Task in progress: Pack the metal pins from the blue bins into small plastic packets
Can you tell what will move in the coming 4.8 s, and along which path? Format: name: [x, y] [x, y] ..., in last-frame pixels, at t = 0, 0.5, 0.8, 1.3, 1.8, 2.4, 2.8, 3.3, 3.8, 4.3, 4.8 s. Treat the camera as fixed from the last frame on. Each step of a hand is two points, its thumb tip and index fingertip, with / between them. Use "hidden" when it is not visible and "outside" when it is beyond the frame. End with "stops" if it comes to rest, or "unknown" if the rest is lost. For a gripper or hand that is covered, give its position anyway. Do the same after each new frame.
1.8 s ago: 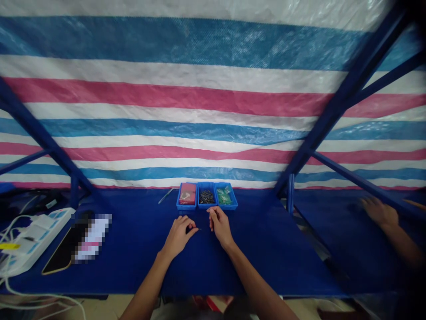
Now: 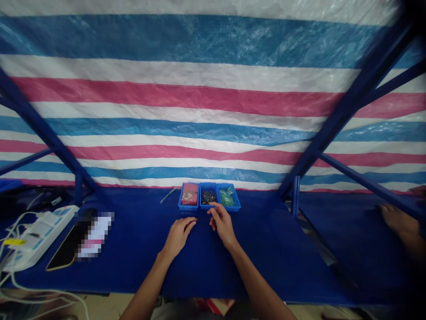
thin metal pin: hidden [197, 225] [200, 228] [213, 210] hidden hidden hidden hidden hidden hidden hidden
left hand: [194, 222]/[198, 220] [197, 226]/[197, 230] [200, 228]/[196, 233] [198, 225]/[196, 231] [198, 225]/[195, 232] [198, 225]/[195, 232] [198, 225]/[195, 232] [198, 225]/[195, 232] [198, 225]/[196, 231] [193, 223]/[196, 216] [195, 224]/[197, 210]
right hand: [212, 209]/[210, 206] [199, 223]/[199, 223] [201, 220]/[200, 223] [215, 209]/[212, 207] [210, 213]/[211, 214] [215, 209]/[215, 216] [210, 213]/[212, 217] unknown

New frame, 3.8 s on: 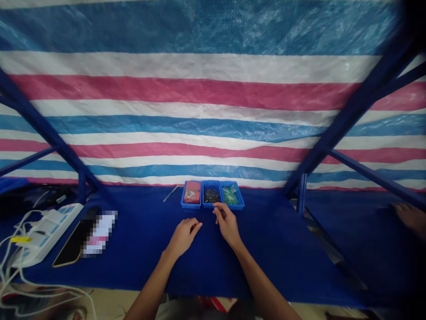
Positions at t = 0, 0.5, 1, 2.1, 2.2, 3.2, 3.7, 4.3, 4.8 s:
blue plastic bin: [211, 194] [211, 194] [211, 194] [211, 212] [212, 211] [210, 207] [210, 207] [207, 205] [213, 191]
pile of metal pins: [211, 196] [211, 196] [211, 196] [211, 215] [212, 214] [207, 217] [205, 221] [205, 225] [205, 225]
left hand: [201, 223]/[199, 230] [196, 221]/[199, 215] [198, 223]/[200, 208] [206, 227]/[202, 215] [206, 228]/[202, 214] [212, 228]/[202, 216] stops
right hand: [216, 208]/[214, 204] [226, 207]/[224, 205] [219, 213]/[216, 201] [219, 220]/[222, 215] [220, 219]/[223, 212] [215, 218]/[222, 202] [215, 219]/[220, 201] [215, 219]/[218, 202] [218, 201]/[225, 190]

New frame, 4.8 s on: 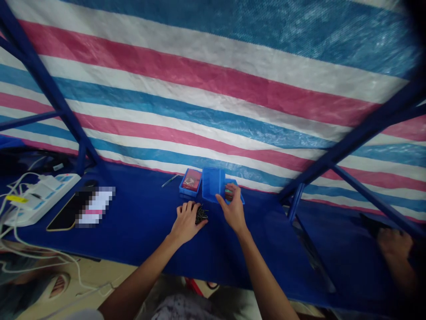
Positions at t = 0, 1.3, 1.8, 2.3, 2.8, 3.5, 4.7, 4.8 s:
bunch of green plastic packets: [231, 192] [231, 192] [232, 192] [229, 192] [229, 194] [233, 192] [221, 223] [222, 222]
right hand: [218, 194]/[226, 185] [242, 195]/[240, 198] [238, 197]/[241, 187] [231, 202]/[224, 189] [231, 198]/[224, 190] [233, 192]/[229, 186] [213, 239]/[223, 214] [213, 235]/[220, 212]

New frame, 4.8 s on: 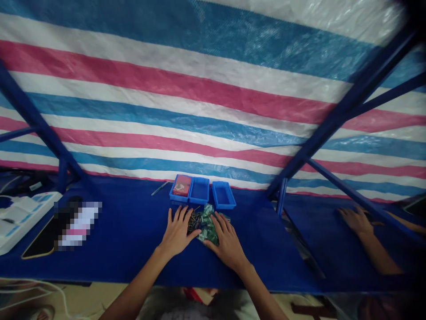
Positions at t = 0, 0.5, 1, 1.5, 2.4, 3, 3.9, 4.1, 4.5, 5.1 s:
stack of pink plastic packets: [182, 186] [182, 186] [183, 187] [184, 185] [183, 183] [183, 180] [162, 219] [163, 219] [172, 220] [173, 220]
left hand: [199, 229]/[194, 209] [194, 220]/[195, 204] [180, 193]/[187, 185] [181, 190]/[191, 183] [187, 194]/[188, 184] [182, 182]/[188, 171] [166, 228]/[164, 213] [156, 214]/[152, 208] [164, 214]/[158, 204] [173, 231]/[170, 211]
right hand: [206, 239]/[211, 215] [201, 238]/[201, 216] [202, 237]/[202, 218] [202, 236]/[203, 217] [203, 235]/[204, 217] [204, 234]/[205, 217] [205, 232]/[207, 217] [212, 227]/[213, 216] [210, 228]/[209, 216] [195, 234]/[182, 223]

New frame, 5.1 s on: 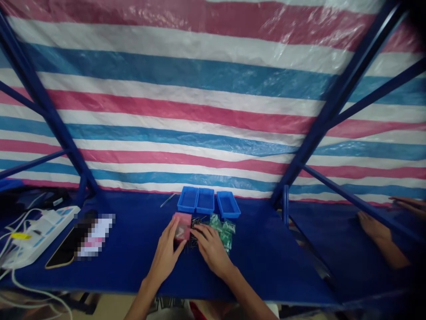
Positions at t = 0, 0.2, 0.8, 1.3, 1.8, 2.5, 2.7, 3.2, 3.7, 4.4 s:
pink plastic packet: hidden hidden [195, 234] [203, 240] [202, 235] [204, 234] [210, 232] [210, 241] [203, 236] [212, 240]
left hand: [182, 240]/[178, 220] [182, 240]/[178, 221] [188, 234]/[184, 218] [189, 241]/[199, 237] unknown
right hand: [202, 242]/[190, 231] [190, 240]/[184, 234] [204, 224]/[202, 221] [209, 241]/[208, 237] [213, 236]/[212, 239] [215, 241]/[209, 230] [216, 231]/[213, 234] [213, 231]/[212, 231] [215, 244]/[208, 227] [215, 230]/[212, 227]

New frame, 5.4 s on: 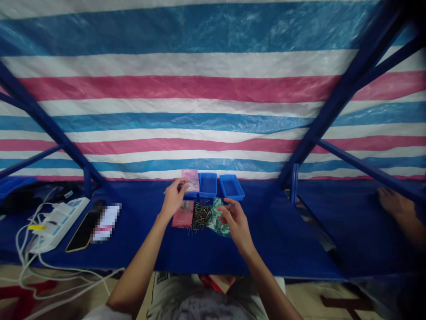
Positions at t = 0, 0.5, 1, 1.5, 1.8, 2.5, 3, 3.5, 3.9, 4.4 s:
pink plastic packet: hidden hidden hidden [184, 211] [184, 211] [201, 214] [202, 218] [206, 221] [201, 220] [207, 216]
left hand: [188, 186]/[189, 184] [192, 183]/[191, 183] [191, 184]/[192, 182] [187, 223]/[190, 214] [181, 211]/[184, 211] [188, 217]/[194, 206] [198, 214]/[201, 223] [191, 220]/[201, 209] [200, 213]/[199, 224] [194, 219]/[197, 206]
right hand: [222, 207]/[224, 201] [235, 211]/[234, 208] [232, 210]/[233, 207] [228, 216]/[227, 213] [219, 215]/[217, 213] [207, 209]/[209, 207] [216, 219]/[210, 206] [209, 215]/[205, 217] [215, 217]/[212, 200] [209, 215]/[211, 207]

